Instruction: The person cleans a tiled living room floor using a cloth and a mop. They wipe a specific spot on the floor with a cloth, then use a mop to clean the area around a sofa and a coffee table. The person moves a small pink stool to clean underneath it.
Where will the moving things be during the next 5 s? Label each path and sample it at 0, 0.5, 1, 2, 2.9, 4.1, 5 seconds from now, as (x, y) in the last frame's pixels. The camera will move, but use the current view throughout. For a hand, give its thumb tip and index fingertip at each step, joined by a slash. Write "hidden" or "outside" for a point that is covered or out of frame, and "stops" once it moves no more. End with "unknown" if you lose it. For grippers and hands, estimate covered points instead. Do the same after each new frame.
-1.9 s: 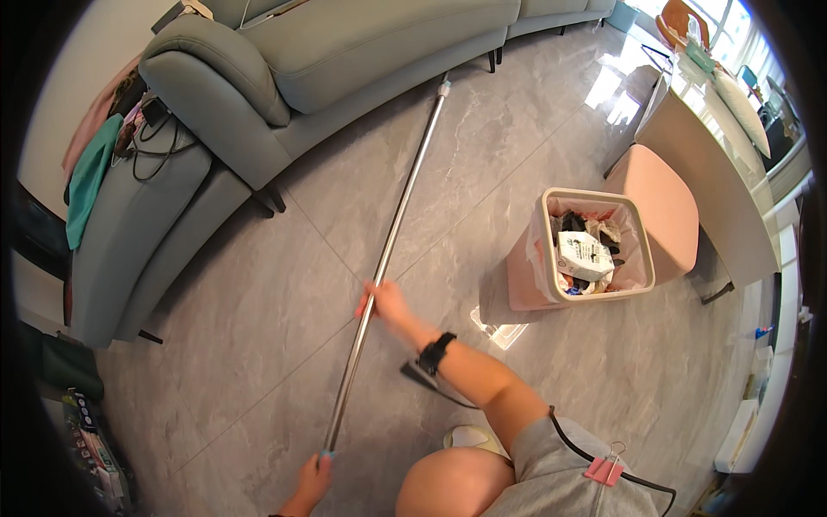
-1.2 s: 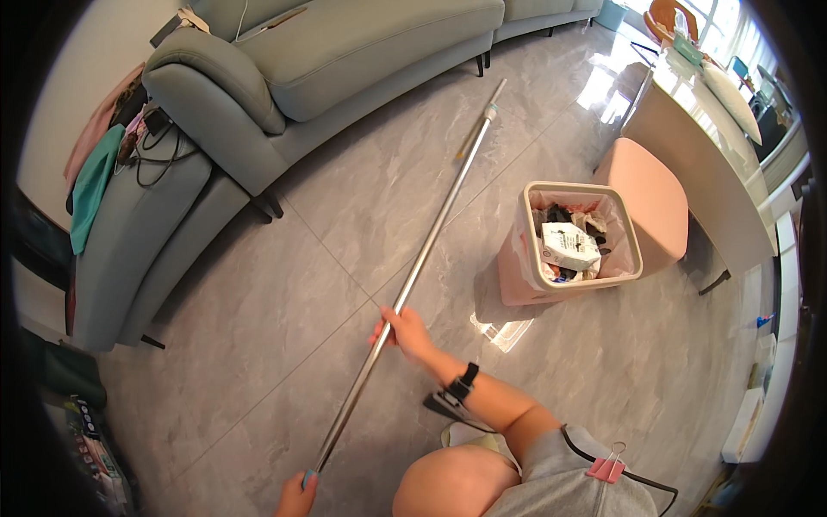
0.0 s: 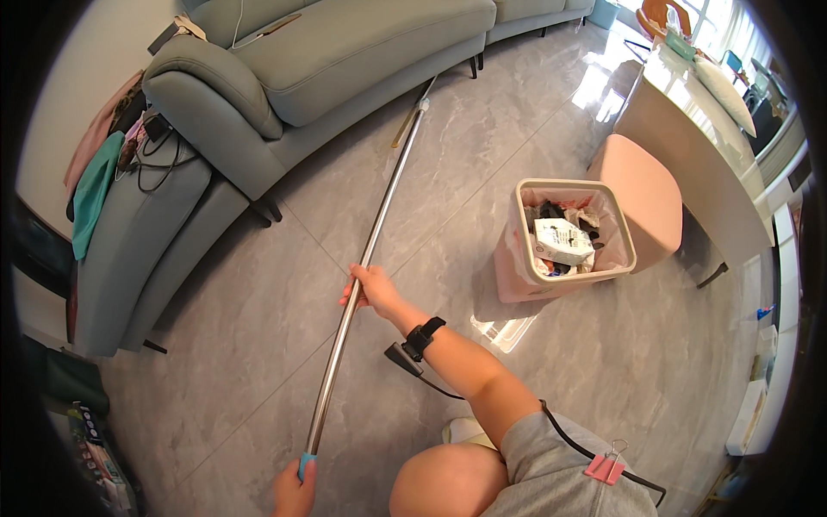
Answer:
long metal-handled squeegee mop: (368, 253) (397, 281) (432, 245) (396, 317) (363, 312) (336, 207) (376, 260)
left hand: (307, 470)/(304, 472) (310, 498)/(309, 506) (379, 416)/(384, 444) (266, 515)/(264, 513) outside (348, 286)/(358, 315) (315, 443)/(309, 454)
right hand: (351, 269)/(349, 285) (372, 307)/(371, 323) (428, 215)/(425, 229) (357, 350)/(352, 364) (343, 383)/(346, 393) (332, 231)/(340, 212) (337, 345)/(342, 329)

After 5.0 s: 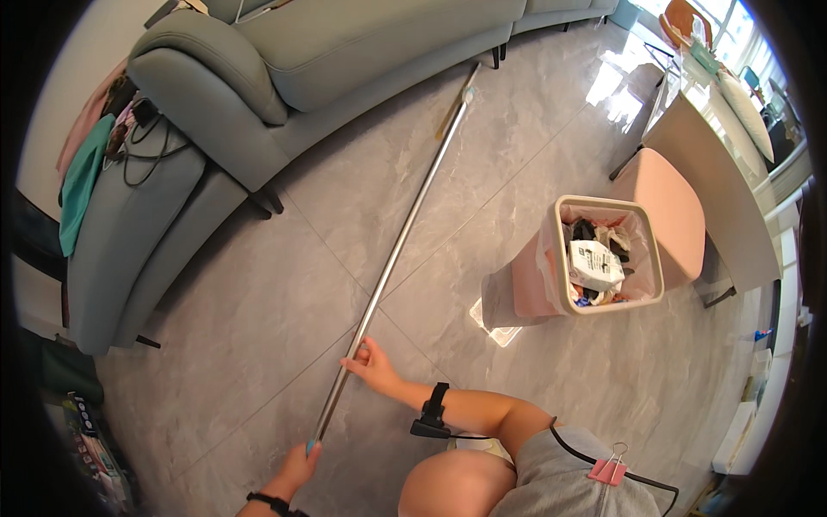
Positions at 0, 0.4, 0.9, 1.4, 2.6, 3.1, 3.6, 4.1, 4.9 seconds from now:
long metal-handled squeegee mop: (392, 261) (380, 324) (412, 331) (319, 410) outside outside outside outside outside
pink trash bin with rubbish: (592, 261) (592, 261) (592, 261) (592, 261) (592, 261) (592, 261) (592, 261) (592, 261) (682, 391)
left hand: (319, 449)/(312, 459) outside/(279, 514) (309, 500)/(307, 497) unknown
right hand: (347, 353)/(352, 335) (347, 360)/(346, 370) (449, 252)/(451, 259) (320, 404)/(324, 422) unknown

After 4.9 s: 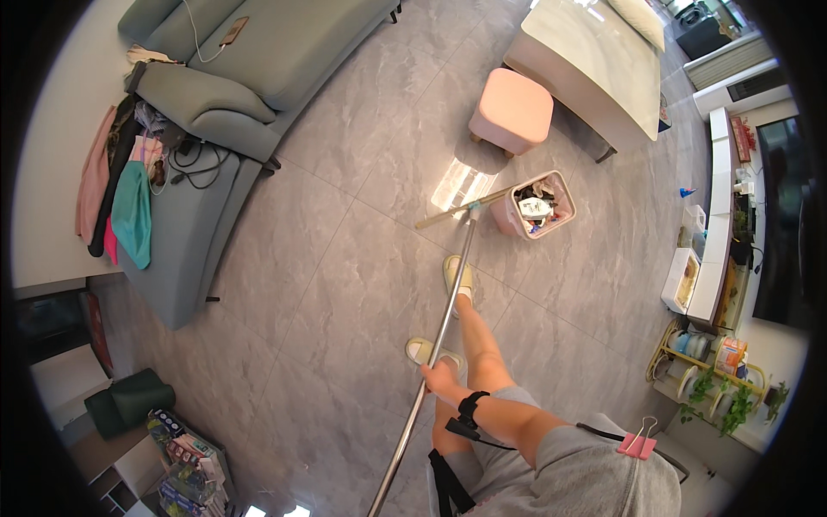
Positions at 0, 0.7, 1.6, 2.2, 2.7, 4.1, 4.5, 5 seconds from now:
long metal-handled squeegee mop: (437, 349) (429, 252) (473, 264) (393, 185) (442, 124) (485, 28) (477, 12) (485, 26)
small pink stool: (512, 111) (512, 111) (577, 149) stops
left hand: outside (402, 442)/(390, 432) (375, 449)/(364, 435) (413, 351)/(412, 366) (465, 242)/(465, 262) (483, 38)/(484, 53) (451, 18)/(447, 21) (477, 43)/(462, 44)
right hand: (418, 365)/(424, 374) (424, 231)/(431, 236) (465, 263)/(469, 268) (385, 229)/(389, 228) (431, 155)/(441, 143) (561, 53)/(552, 41) (521, 9)/(516, 1) (555, 25)/(546, 30)

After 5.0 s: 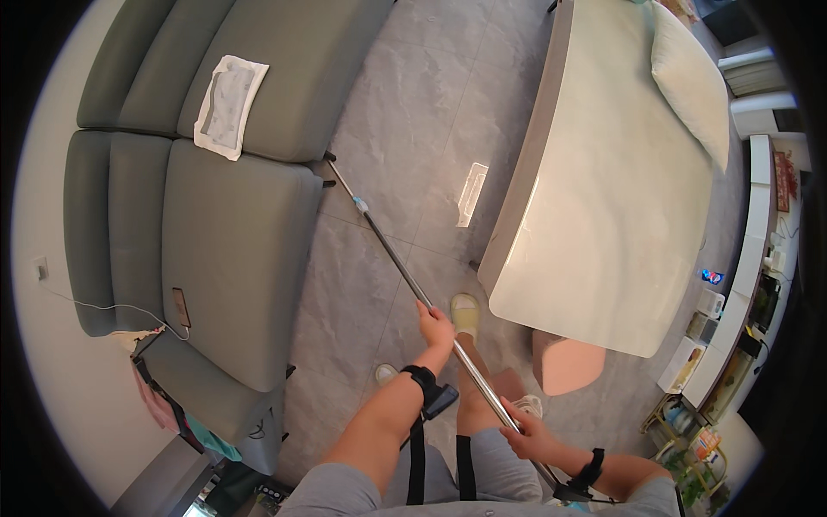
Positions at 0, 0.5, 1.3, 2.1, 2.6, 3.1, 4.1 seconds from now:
long metal-handled squeegee mop: (437, 318) (437, 343) (451, 325) (474, 301) (439, 277) (458, 278) (386, 226)
left hand: (435, 308)/(417, 299) (439, 335)/(425, 328) (454, 323)/(449, 317) (482, 300)/(462, 288) (448, 354)/(461, 353) (490, 436)/(504, 449) (447, 313)/(451, 317)
right hand: (503, 434)/(504, 400) (509, 459)/(511, 429) (518, 455)/(521, 422) (532, 437)/(536, 404) (463, 330)/(462, 298) (460, 333)/(469, 304) (394, 255)/(392, 231)

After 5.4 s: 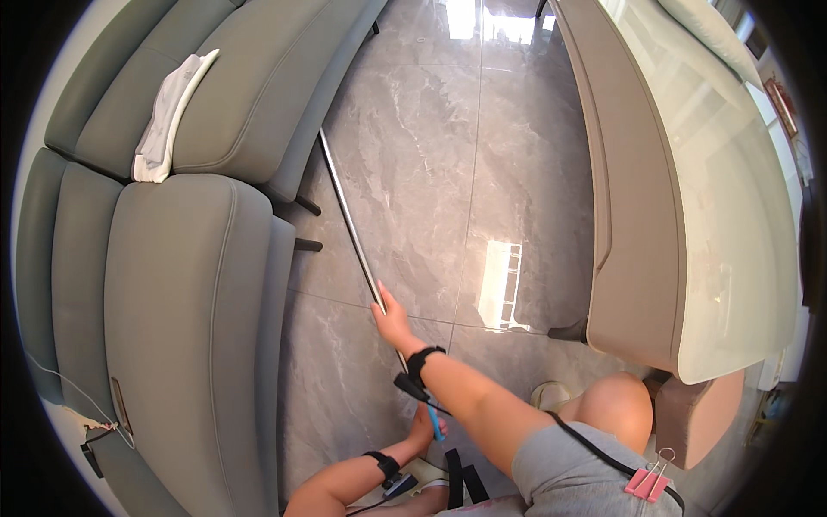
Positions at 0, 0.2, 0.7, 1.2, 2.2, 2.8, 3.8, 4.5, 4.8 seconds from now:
long metal-handled squeegee mop: (364, 265) (374, 262) (381, 254) (377, 267) (357, 238) (349, 186) (364, 247) (372, 238) (383, 279)
left hand: (421, 400)/(435, 412) (415, 430)/(428, 442) (414, 440)/(430, 456) (515, 417)/(510, 403) (425, 310)/(438, 311) (375, 253)/(392, 272) (332, 459)/(341, 466) (319, 427)/(325, 448) (300, 477)/(304, 484)
right hand: (371, 304)/(379, 280) (386, 337)/(397, 313) (388, 346)/(399, 327) (416, 332)/(412, 316) (362, 251)/(358, 250) (357, 221)/(364, 206) (338, 317)/(343, 318) (347, 288)/(352, 294) (325, 376)/(332, 379)

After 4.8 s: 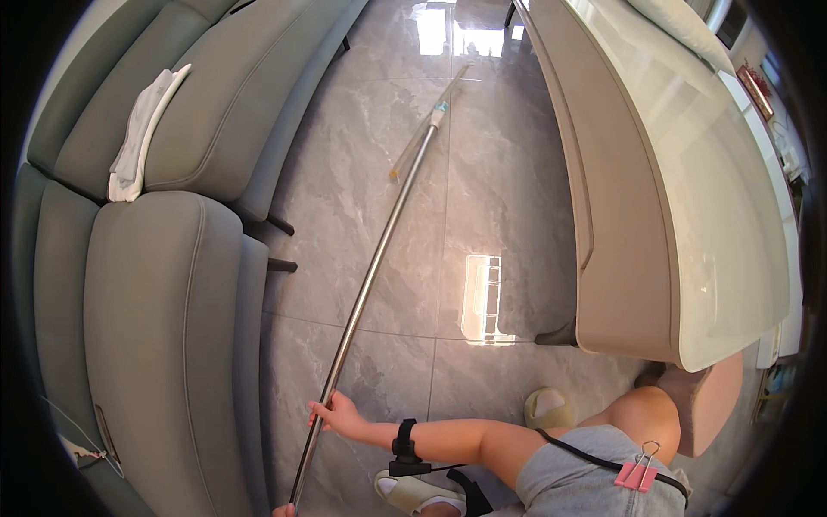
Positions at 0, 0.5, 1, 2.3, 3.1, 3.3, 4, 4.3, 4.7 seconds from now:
long metal-handled squeegee mop: (362, 297) (339, 272) (343, 245) (469, 198) (406, 258) (335, 315) (293, 322) (253, 307) (202, 475)
left hand: (293, 504)/(299, 511) (314, 479)/(324, 487) (322, 436)/(333, 450) (394, 316)/(386, 328) (223, 460)/(195, 454) (174, 506)/(149, 495) unknown
right hand: (309, 399)/(316, 402) (314, 344)/(323, 349) (326, 285)/(333, 290) (468, 167)/(467, 177) (437, 230)/(440, 242) (381, 275)/(387, 296) (297, 315)/(333, 331) (272, 308)/(292, 325) (208, 483)/(226, 499)

